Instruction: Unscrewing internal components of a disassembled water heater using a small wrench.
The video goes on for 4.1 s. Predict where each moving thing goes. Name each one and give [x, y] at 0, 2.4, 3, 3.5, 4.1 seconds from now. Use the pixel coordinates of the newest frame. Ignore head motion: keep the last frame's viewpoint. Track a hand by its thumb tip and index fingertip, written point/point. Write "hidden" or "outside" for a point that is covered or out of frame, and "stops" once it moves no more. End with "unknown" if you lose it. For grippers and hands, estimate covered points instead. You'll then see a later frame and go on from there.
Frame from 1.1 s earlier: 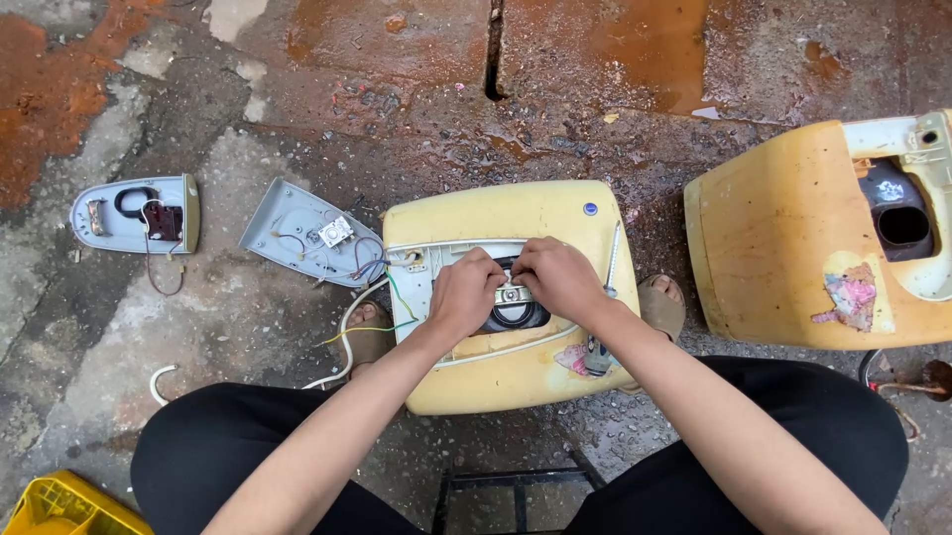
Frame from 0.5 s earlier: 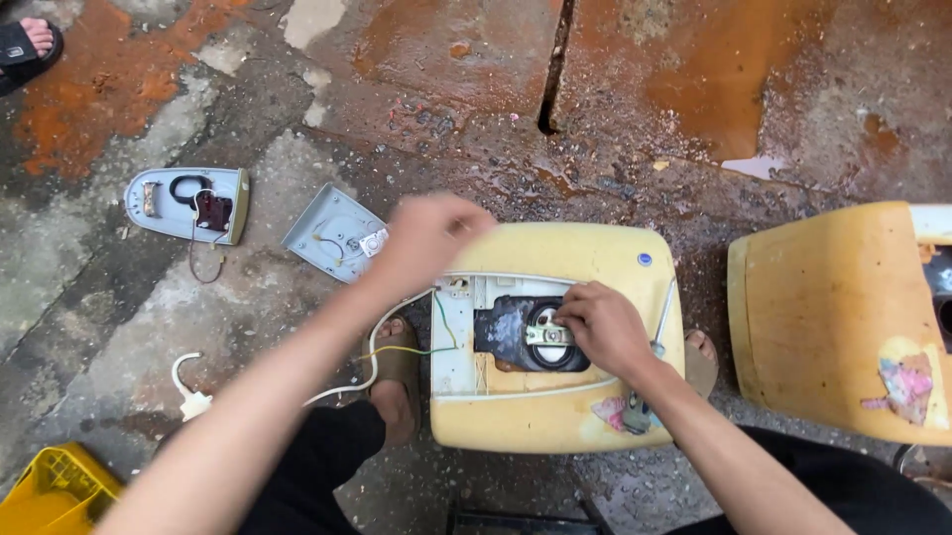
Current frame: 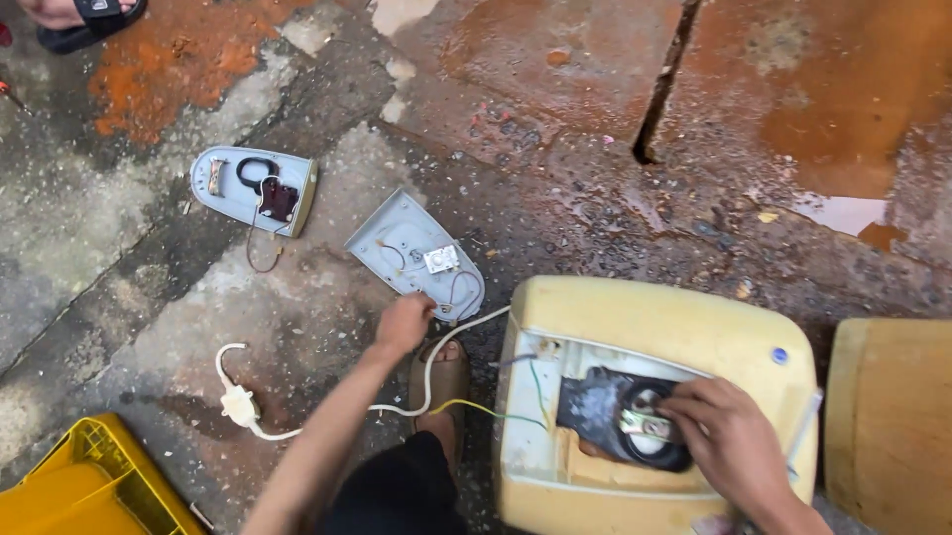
metal bracket on a round flange with black gasket: [649, 425] outside [615, 400] [584, 338] [581, 341]
left hand: [427, 311]/[431, 306] [471, 349]/[474, 334] [458, 216]/[458, 213] [570, 337]/[565, 338] [565, 326]/[567, 325]
right hand: [677, 417]/[667, 408] outside [636, 394]/[632, 394] [597, 326]/[593, 324] [596, 327]/[586, 326]

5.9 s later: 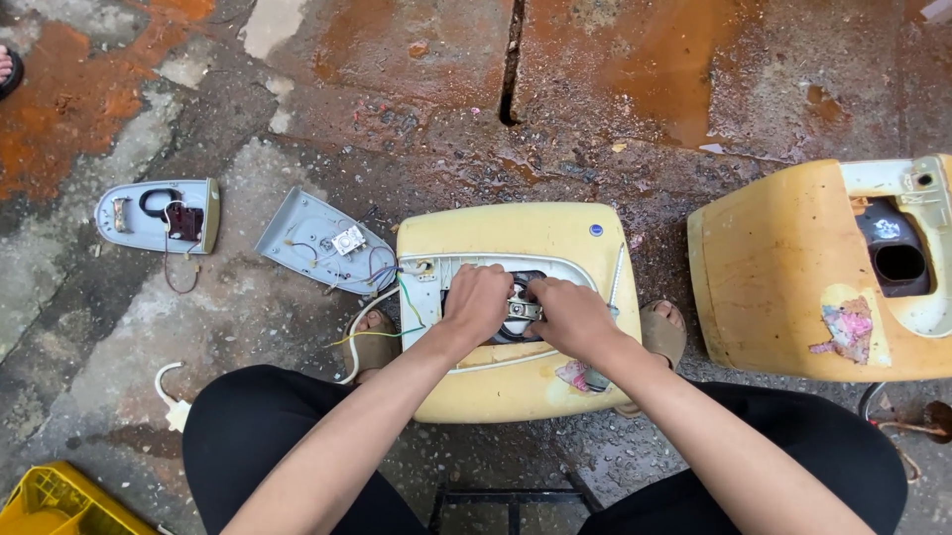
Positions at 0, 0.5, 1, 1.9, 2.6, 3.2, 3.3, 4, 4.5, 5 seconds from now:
right hand: [537, 325]/[535, 302] [536, 306]/[530, 300] [539, 309]/[530, 297] [534, 291]/[534, 295] stops

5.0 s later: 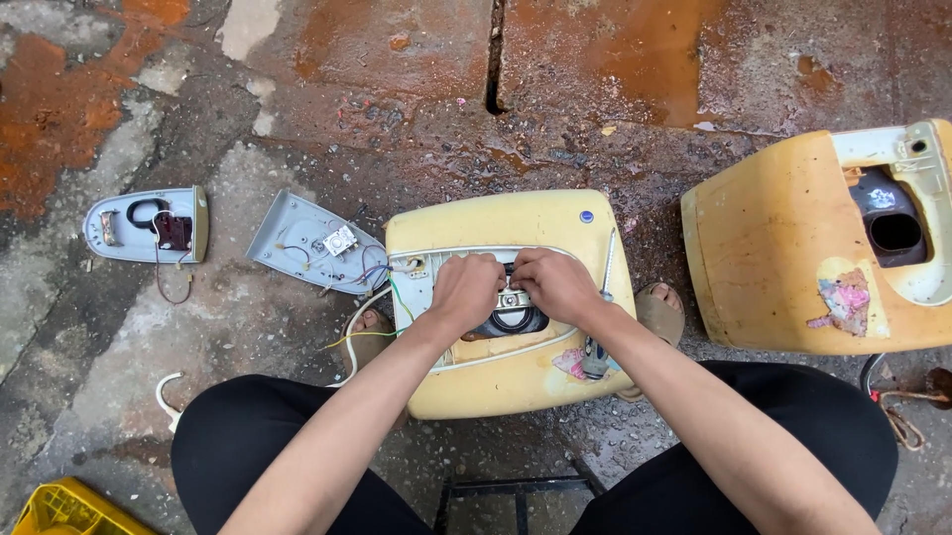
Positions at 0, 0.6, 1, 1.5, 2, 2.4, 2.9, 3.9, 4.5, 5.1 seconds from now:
left hand: [496, 275]/[495, 287] [502, 291]/[511, 280] [510, 309]/[511, 303] [513, 308]/[514, 300] [515, 310]/[513, 303] [508, 307]/[507, 306] stops

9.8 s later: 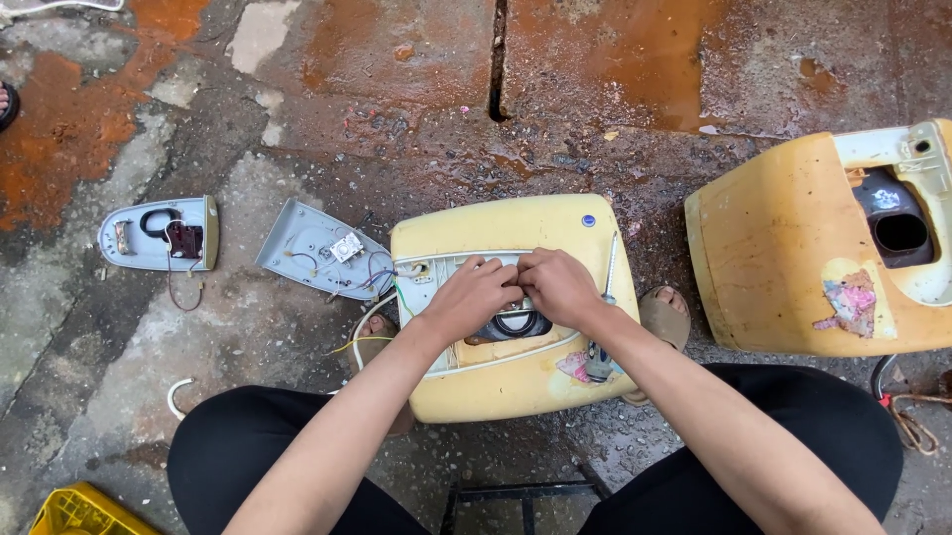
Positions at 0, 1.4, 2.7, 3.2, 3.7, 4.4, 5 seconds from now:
left hand: [511, 304]/[512, 298] [498, 302]/[507, 308] [489, 303]/[512, 313] [488, 299]/[507, 307] [497, 313]/[506, 308] stops

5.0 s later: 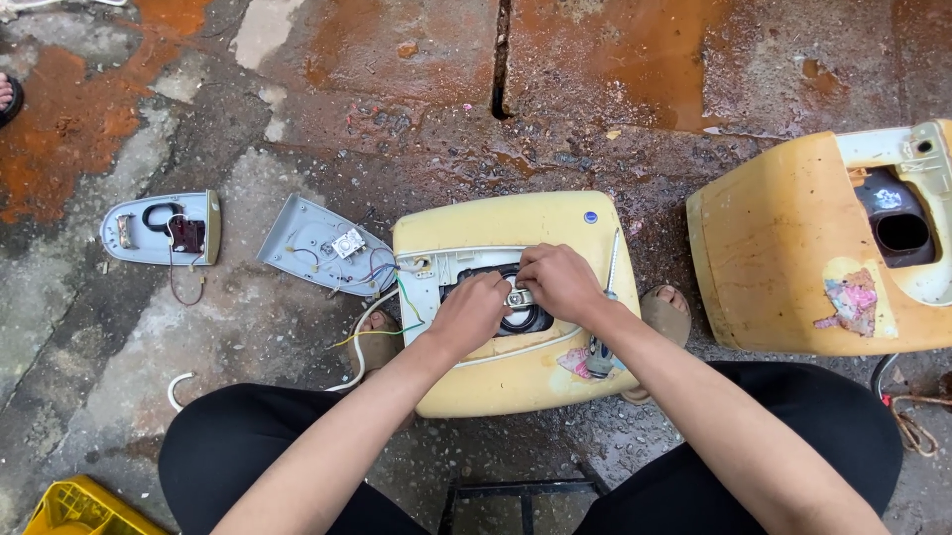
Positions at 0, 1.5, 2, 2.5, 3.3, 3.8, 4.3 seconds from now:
left hand: [504, 309]/[502, 296] [494, 310]/[495, 288] [495, 310]/[490, 290] [497, 311]/[493, 291] [495, 286]/[496, 276] [502, 280]/[496, 284] [502, 272]/[499, 278]
right hand: [527, 281]/[525, 288] [532, 276]/[525, 273] [522, 291]/[521, 293] [519, 294]/[522, 295] [530, 281]/[523, 276] [531, 283]/[526, 281] [517, 298]/[512, 301]

